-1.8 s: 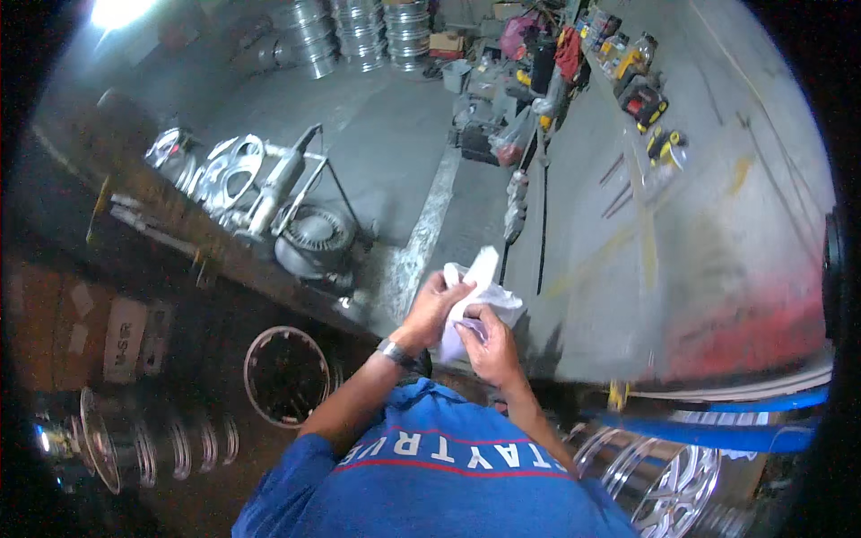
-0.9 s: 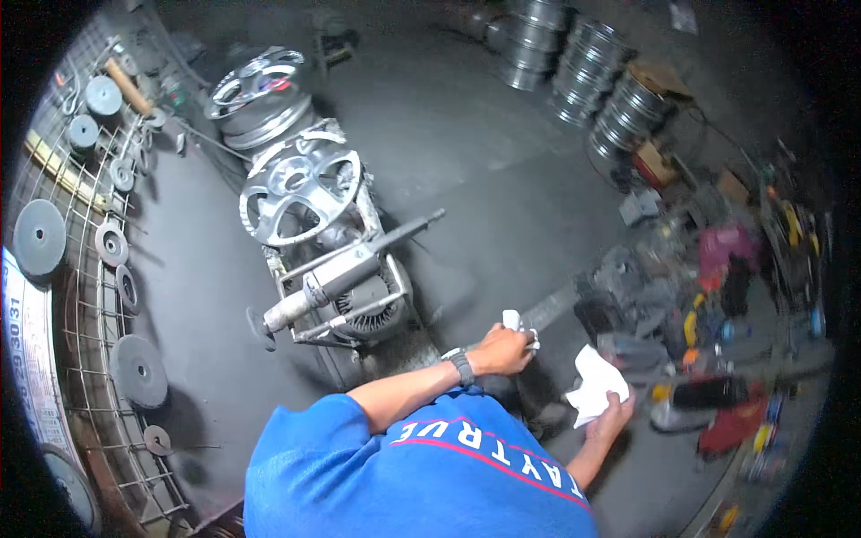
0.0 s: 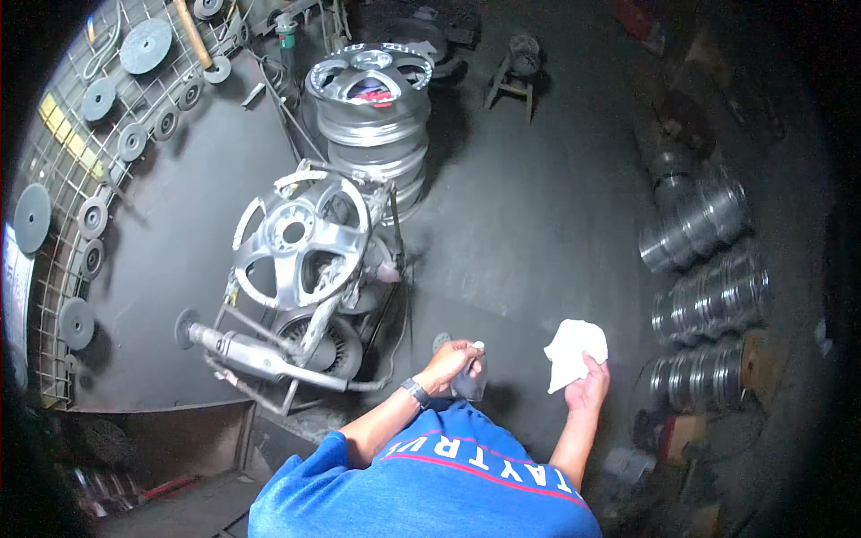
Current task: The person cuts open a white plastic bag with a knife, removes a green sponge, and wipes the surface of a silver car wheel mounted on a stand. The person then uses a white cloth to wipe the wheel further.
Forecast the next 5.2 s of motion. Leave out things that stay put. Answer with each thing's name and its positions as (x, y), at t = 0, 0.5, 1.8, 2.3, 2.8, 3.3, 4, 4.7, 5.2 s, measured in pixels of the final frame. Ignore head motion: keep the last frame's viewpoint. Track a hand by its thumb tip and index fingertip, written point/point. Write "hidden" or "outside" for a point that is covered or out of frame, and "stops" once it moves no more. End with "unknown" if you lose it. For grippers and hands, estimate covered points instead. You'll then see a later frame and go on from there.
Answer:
small folded white cloth: (574, 351) (486, 110) (370, 59) stops
large white cloth: (470, 374) (449, 258) (462, 246) (454, 209) (470, 165) (476, 145) (475, 123) (528, 124) (572, 170)
long dark knife: hidden hidden hidden hidden hidden hidden outside (444, 45) (560, 173)
left hand: (481, 351)/(482, 358) (454, 268)/(457, 274) (461, 254)/(466, 257) (447, 222)/(460, 225) (460, 180)/(474, 179) (488, 147)/(492, 148) (486, 128)/(487, 129) (541, 133)/(536, 139) (575, 171)/(581, 181)
right hand: (585, 353)/(590, 338) (488, 96)/(482, 83) (366, 57)/(356, 59) (386, 12)/(382, 12) outside (341, 11)/(330, 5) outside (458, 50)/(449, 53) (547, 151)/(538, 153)

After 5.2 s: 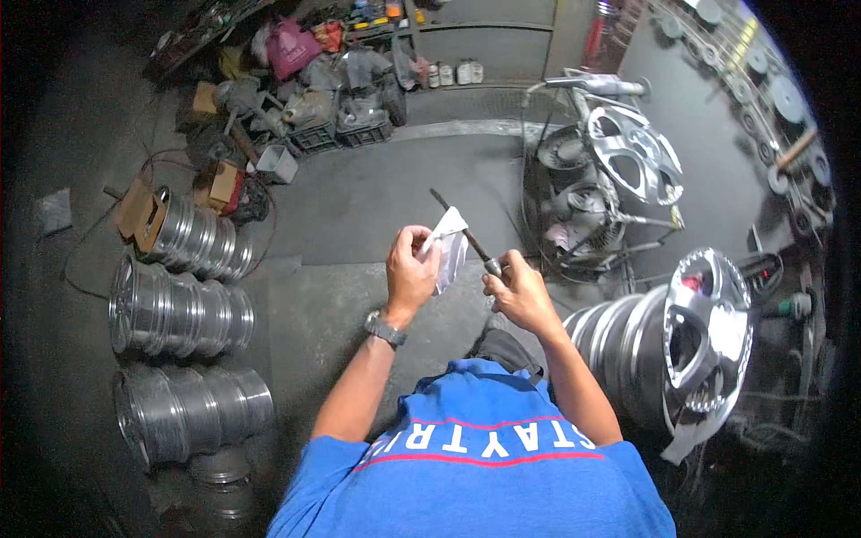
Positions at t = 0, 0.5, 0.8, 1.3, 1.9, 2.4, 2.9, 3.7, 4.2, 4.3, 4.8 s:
large white cloth: (448, 249) (445, 217) (421, 148) (419, 146) (423, 36) (441, 18) (455, 4) (549, 65) (522, 112) (497, 90) (470, 46)
long dark knife: (467, 234) (424, 153) (421, 123) (452, 28) outside outside outside hidden (753, 175) (716, 163) (505, 40)
left hand: (445, 243)/(435, 230) (442, 187)/(442, 180) (431, 145)/(428, 149) (428, 152)/(437, 150) (384, 60)/(385, 62) (344, 43)/(350, 44) outside (463, 48)/(473, 59) (478, 56)/(495, 54) (470, 48)/(490, 45) (465, 34)/(481, 36)
right hand: (489, 279)/(500, 271) (445, 177)/(458, 179) (438, 138)/(451, 142) (438, 33)/(447, 37) (456, 4)/(460, 6) outside (622, 1)/(631, 9) (769, 85)/(781, 125) (729, 156)/(745, 197) (689, 151)/(701, 180) (457, 57)/(470, 56)

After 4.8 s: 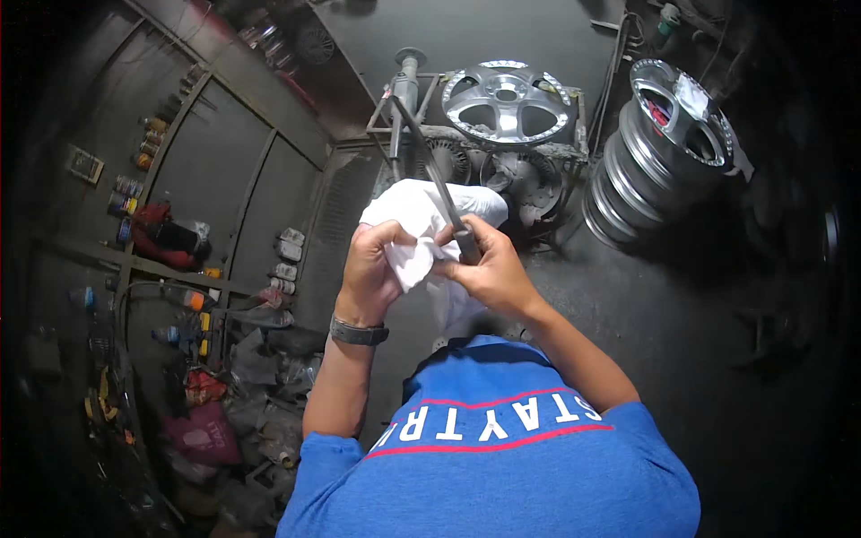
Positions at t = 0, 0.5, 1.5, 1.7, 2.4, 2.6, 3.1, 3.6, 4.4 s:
large white cloth: (428, 235) (355, 283) (363, 277) (366, 285) (415, 303) (387, 300) (342, 300) (287, 283) (339, 235)
long dark knife: (436, 178) (350, 147) (394, 248) (360, 255) (562, 222) (467, 240) (354, 207) (300, 186) (424, 58)
left hand: (403, 234)/(418, 210) (341, 244)/(335, 231) (343, 263)/(345, 261) (356, 269)/(357, 253) (402, 283)/(406, 292) (400, 257)/(413, 279) (283, 228)/(301, 241) (227, 224)/(249, 213) (265, 238)/(262, 236)
right hand: (438, 264)/(441, 243) (375, 232)/(379, 221) (392, 287)/(405, 292) (372, 291)/(387, 293) (486, 295)/(496, 290) (463, 256)/(480, 246) (349, 249)/(355, 248) (292, 248)/(300, 242) (401, 112)/(412, 107)

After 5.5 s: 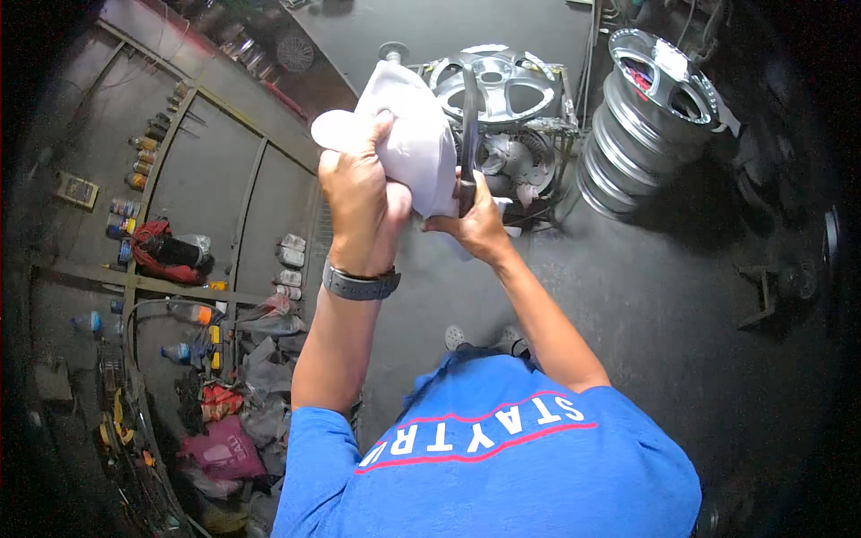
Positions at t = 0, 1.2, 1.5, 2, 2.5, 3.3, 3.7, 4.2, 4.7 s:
large white cloth: (408, 141) (453, 253) (486, 264) (453, 271) (390, 234) (392, 310) (382, 298) (377, 301) (381, 295)
long dark knife: (470, 134) (457, 140) (438, 173) (515, 199) (407, 270) (366, 297) (352, 296) (349, 301) (346, 291)
left hand: (381, 112)/(371, 106) (419, 286)/(425, 261) (468, 298)/(443, 218) (439, 232)/(439, 232) (391, 272)/(375, 242) (397, 297)/(400, 296) (386, 302)/(389, 301) (383, 293)/(383, 294) (381, 291)/(383, 297)
right hand: (425, 219)/(446, 179) (487, 229)/(489, 198) (472, 257)/(473, 227) (513, 268)/(529, 266) (412, 309)/(430, 305) (378, 335)/(397, 333) (370, 337)/(387, 332) (364, 336)/(381, 333) (358, 332)/(377, 330)

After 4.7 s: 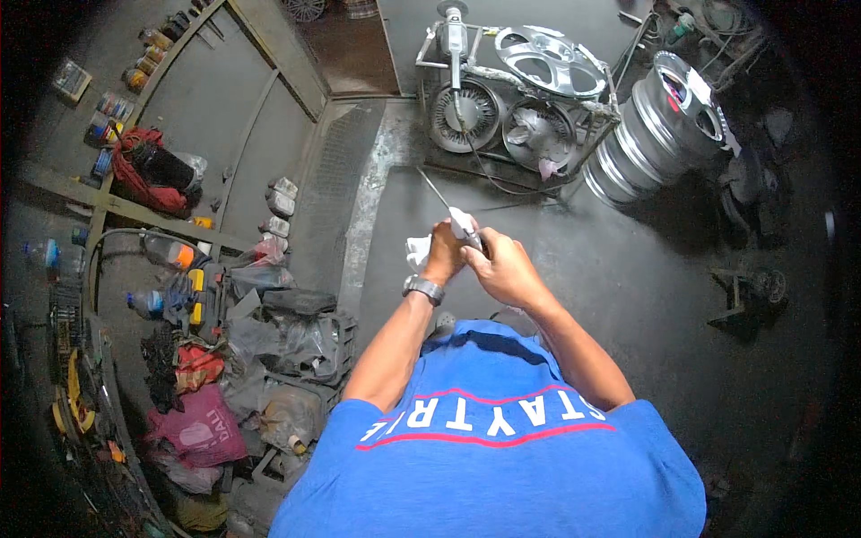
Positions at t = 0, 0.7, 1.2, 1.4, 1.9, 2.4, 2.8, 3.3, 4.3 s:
large white cloth: (457, 229) (443, 255) (430, 243) (437, 226) (496, 199) (476, 172) (420, 236) (417, 277) (556, 195)
long dark knife: (451, 210) (453, 236) (487, 185) (475, 167) (591, 65) (604, 83) (453, 130) (480, 145) (551, 55)
left hand: (458, 225)/(460, 231) (455, 234)/(451, 230) (411, 231)/(422, 195) (430, 213)/(441, 184) (410, 169)/(426, 163) (389, 93)/(393, 96) (363, 104)/(365, 100) (339, 263)/(336, 249) (483, 264)/(484, 235)
right hand: (467, 258)/(479, 259) (467, 268)/(479, 266) (469, 251)/(487, 233) (462, 235)/(479, 221) (574, 137)/(584, 133) (600, 165)/(604, 149) (465, 212)/(468, 193) (485, 239)/(484, 209) (561, 127)/(574, 102)

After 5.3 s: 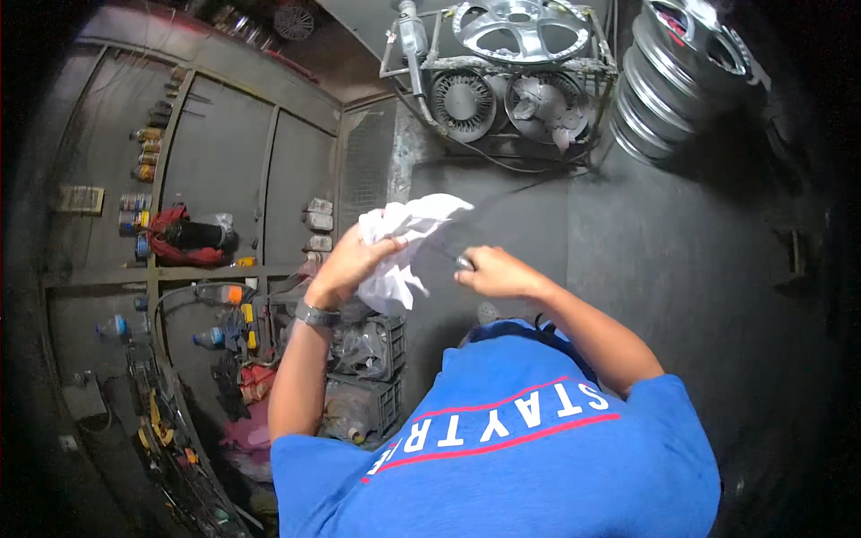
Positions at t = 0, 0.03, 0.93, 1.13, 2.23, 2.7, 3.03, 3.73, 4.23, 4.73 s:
large white cloth: (401, 242) (404, 244) (416, 274) (402, 286) (398, 229) (383, 242) (398, 250) (394, 251) (401, 251) (398, 261)
long dark knife: (445, 253) (449, 247) (459, 274) (402, 251) (402, 216) (361, 241) (384, 244) (386, 270) (380, 272) (382, 260)
left hand: (404, 242)/(406, 225) (403, 247)/(403, 230) (409, 285)/(407, 248) (397, 303)/(389, 277) (378, 253)/(369, 242) (407, 240)/(346, 208) (407, 249)/(408, 238) (406, 252)/(406, 250) (397, 247)/(394, 242) (405, 252)/(405, 251)
right hand: (456, 278)/(470, 273) (457, 271)/(472, 266) (460, 289)/(477, 284) (440, 284)/(456, 284) (411, 239)/(432, 235) (394, 283)/(406, 274) (414, 287)/(432, 277) (406, 308)/(425, 300) (395, 306)/(417, 298) (395, 292)/(412, 289)

